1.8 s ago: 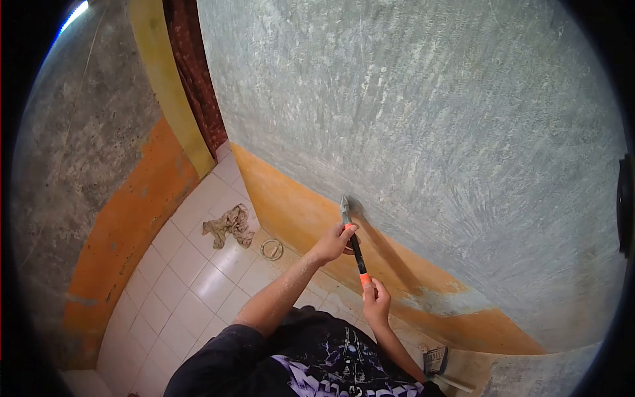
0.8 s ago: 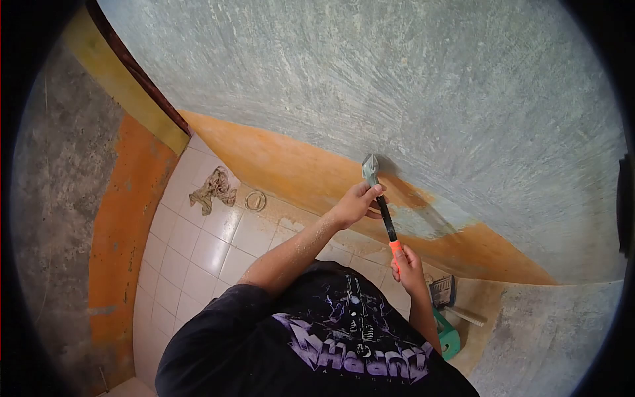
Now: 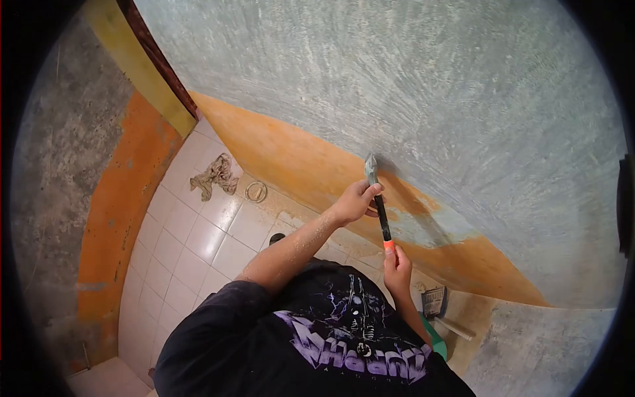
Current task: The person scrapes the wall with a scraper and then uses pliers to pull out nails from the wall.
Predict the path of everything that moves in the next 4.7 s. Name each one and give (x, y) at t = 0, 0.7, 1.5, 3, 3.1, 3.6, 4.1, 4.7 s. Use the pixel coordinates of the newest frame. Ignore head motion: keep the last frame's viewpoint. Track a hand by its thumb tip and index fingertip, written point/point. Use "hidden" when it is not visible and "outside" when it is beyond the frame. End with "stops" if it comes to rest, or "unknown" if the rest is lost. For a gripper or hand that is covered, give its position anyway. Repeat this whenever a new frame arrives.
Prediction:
black and orange handled scraper: (382, 211) (353, 192) (312, 171) (255, 146) (259, 151) (260, 147) (259, 146) (236, 137)
left hand: (378, 185)/(382, 190) (345, 165)/(351, 171) (301, 142)/(311, 150) (248, 121)/(257, 128) (252, 124)/(262, 131) (251, 124)/(260, 128) (252, 122)/(261, 128) (230, 114)/(239, 120)
right hand: (388, 250)/(386, 252) (362, 231)/(362, 232) (321, 206)/(324, 212) (262, 177)/(262, 181) (266, 182)/(266, 185) (273, 179)/(272, 180) (268, 176)/(267, 178) (241, 164)/(243, 167)

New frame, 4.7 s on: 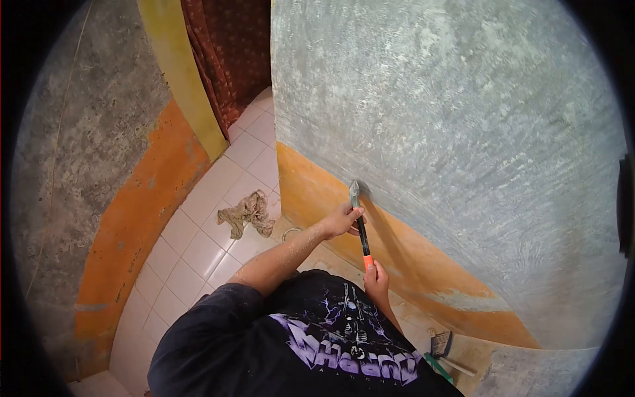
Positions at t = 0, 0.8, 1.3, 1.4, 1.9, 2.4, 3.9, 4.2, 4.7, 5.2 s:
black and orange handled scraper: (362, 233) (301, 186) (288, 176) (283, 173) (303, 212) (337, 271) (385, 324) (417, 345) (467, 375) (491, 356)
left hand: (363, 208)/(363, 212) (297, 162)/(301, 167) (284, 154)/(288, 159) (280, 150)/(284, 157) (302, 193)/(304, 197) (341, 256)/(340, 257) (399, 312)/(396, 310) (433, 329)/(428, 333) (483, 358)/(479, 369) (503, 337)/(502, 348)
right hand: (370, 265)/(366, 264) (310, 217)/(313, 216) (294, 206)/(300, 206) (290, 203)/(295, 202) (308, 245)/(309, 253) (337, 302)/(336, 306) (371, 348)/(370, 345) (400, 365)/(397, 362) (449, 391)/(446, 387) (481, 372)/(475, 369)

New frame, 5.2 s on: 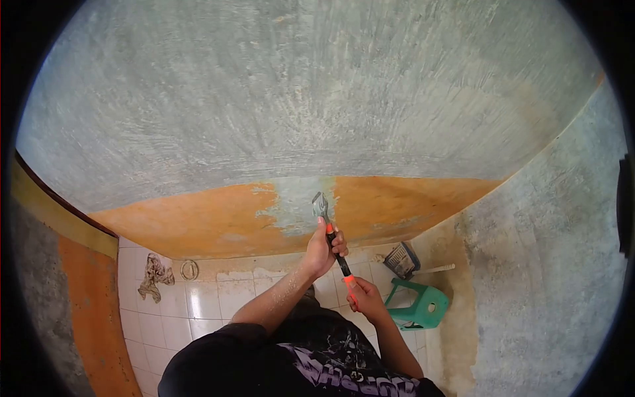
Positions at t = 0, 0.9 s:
black and orange handled scraper: (337, 253) (367, 220)
left hand: (319, 218)/(337, 231) (342, 191)/(360, 197)
right hand: (352, 283)/(343, 283) (387, 240)/(375, 245)

